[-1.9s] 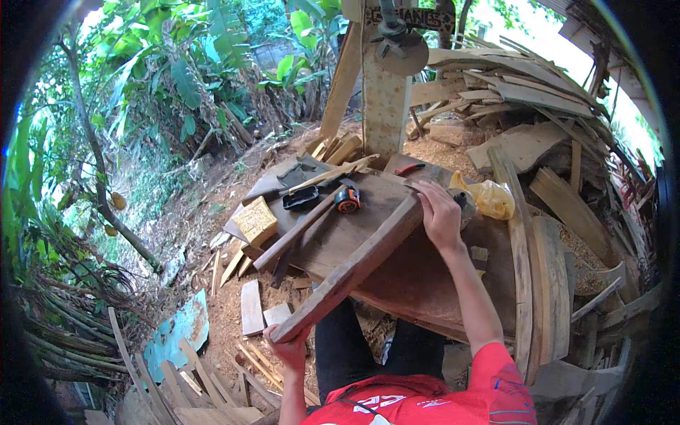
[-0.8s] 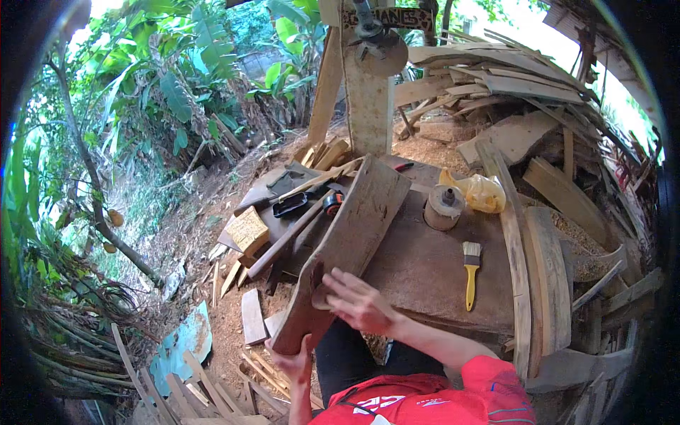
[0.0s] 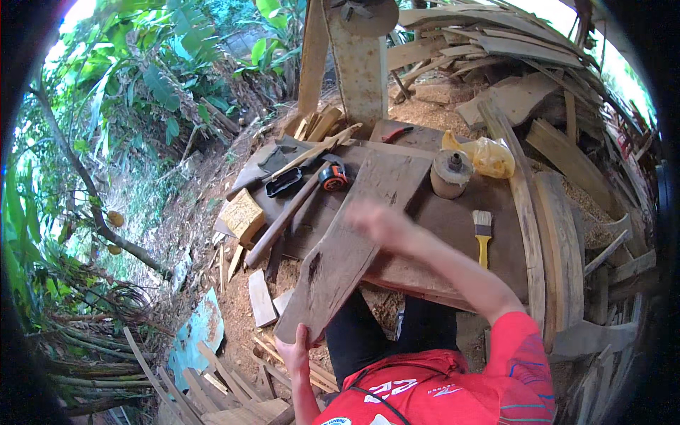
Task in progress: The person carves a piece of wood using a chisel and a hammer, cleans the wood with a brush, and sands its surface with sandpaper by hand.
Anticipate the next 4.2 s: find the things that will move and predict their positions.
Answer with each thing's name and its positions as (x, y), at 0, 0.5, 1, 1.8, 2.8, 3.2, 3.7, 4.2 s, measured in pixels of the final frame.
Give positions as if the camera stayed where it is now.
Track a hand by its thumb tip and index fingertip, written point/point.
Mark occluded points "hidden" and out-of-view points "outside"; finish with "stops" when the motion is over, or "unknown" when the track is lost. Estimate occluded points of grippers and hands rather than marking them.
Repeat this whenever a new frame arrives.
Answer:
brown wooden plank: (346, 246) (349, 240) (360, 233) (351, 236) (362, 229) (364, 230) (360, 233) (354, 237)
round sandpaper disc: hidden hidden hidden (301, 295) (327, 288) (343, 274) (338, 268) (366, 262)
left hand: (299, 326)/(286, 321) (296, 321)/(287, 317) (296, 319)/(287, 315) (267, 332)/(277, 318) (315, 313)/(282, 294) (355, 294)/(342, 269) (353, 285)/(339, 260) (375, 277)/(352, 249)
right hand: (362, 224)/(354, 220) (373, 184)/(371, 176) (406, 186)/(408, 179) (305, 314)/(291, 300) (363, 262)/(353, 242) (459, 178)/(474, 146) (450, 187)/(461, 141) (393, 247)/(390, 214)

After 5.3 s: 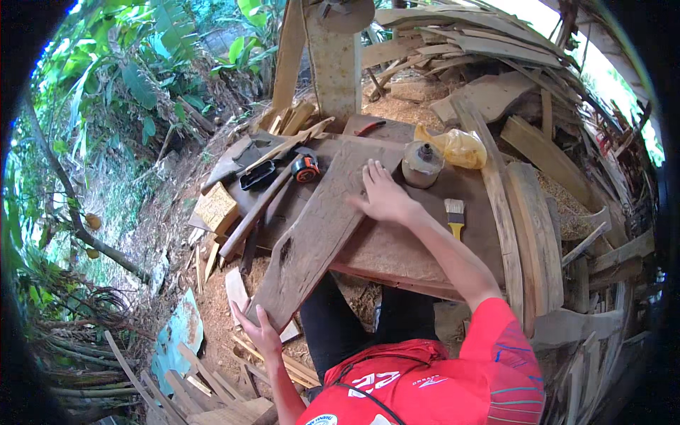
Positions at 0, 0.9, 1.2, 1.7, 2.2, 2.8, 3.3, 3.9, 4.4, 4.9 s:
brown wooden plank: (322, 228) (325, 225) (321, 228) (324, 225) (327, 224) (331, 237) (340, 242) (327, 256) stops
round sandpaper disc: hidden hidden hidden hidden (391, 120) (388, 132) (404, 132) hidden hidden hidden
left hand: (259, 306)/(233, 300) (241, 313)/(236, 300) (247, 311)/(241, 303) (265, 307)/(252, 306) (263, 320)/(243, 320) (237, 341)/(233, 318) (250, 328)/(253, 313) (260, 328)/(235, 315) (240, 324)/(244, 307) (233, 332)/(245, 311)
right hand: (352, 194)/(365, 165) (347, 207)/(340, 197) (329, 255)/(315, 245) (329, 232)/(316, 220) (398, 120)/(395, 119) (408, 119)/(396, 126) (418, 122)/(407, 126) (343, 248)/(334, 238) (314, 267)/(301, 253) (300, 283)/(291, 266)

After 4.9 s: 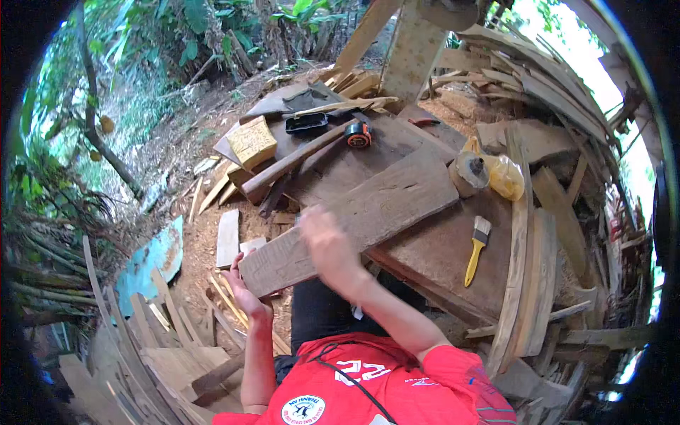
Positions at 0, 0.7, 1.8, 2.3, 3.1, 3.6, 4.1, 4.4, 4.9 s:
left hand: (222, 272)/(241, 252) (214, 274)/(233, 254) (217, 270)/(229, 253) (218, 273)/(231, 255) (221, 271)/(231, 255) (227, 267)/(238, 250) (221, 272)/(232, 254) (212, 280)/(231, 253) (210, 284)/(229, 253)
right hand: (312, 241)/(309, 221) (310, 260)/(304, 253) (375, 183)/(370, 175) (366, 234)/(357, 223) (384, 191)/(380, 186) (412, 166)/(414, 158) (310, 263)/(301, 253) (269, 280)/(260, 256) (289, 267)/(279, 254)

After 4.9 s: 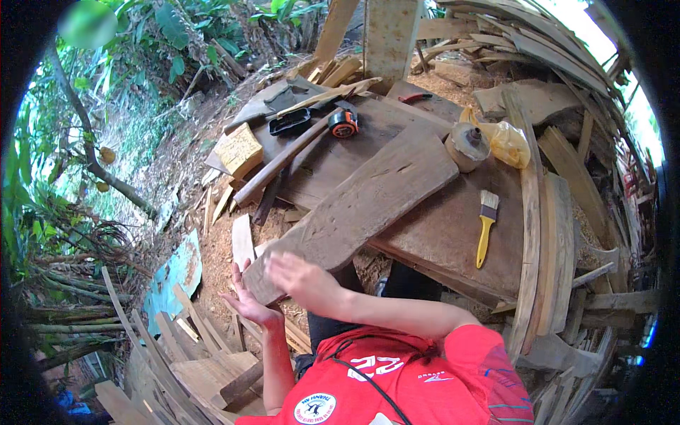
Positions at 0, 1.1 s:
left hand: (219, 296)/(234, 263) (228, 284)/(237, 264)
right hand: (290, 269)/(278, 258) (394, 198)/(387, 185)

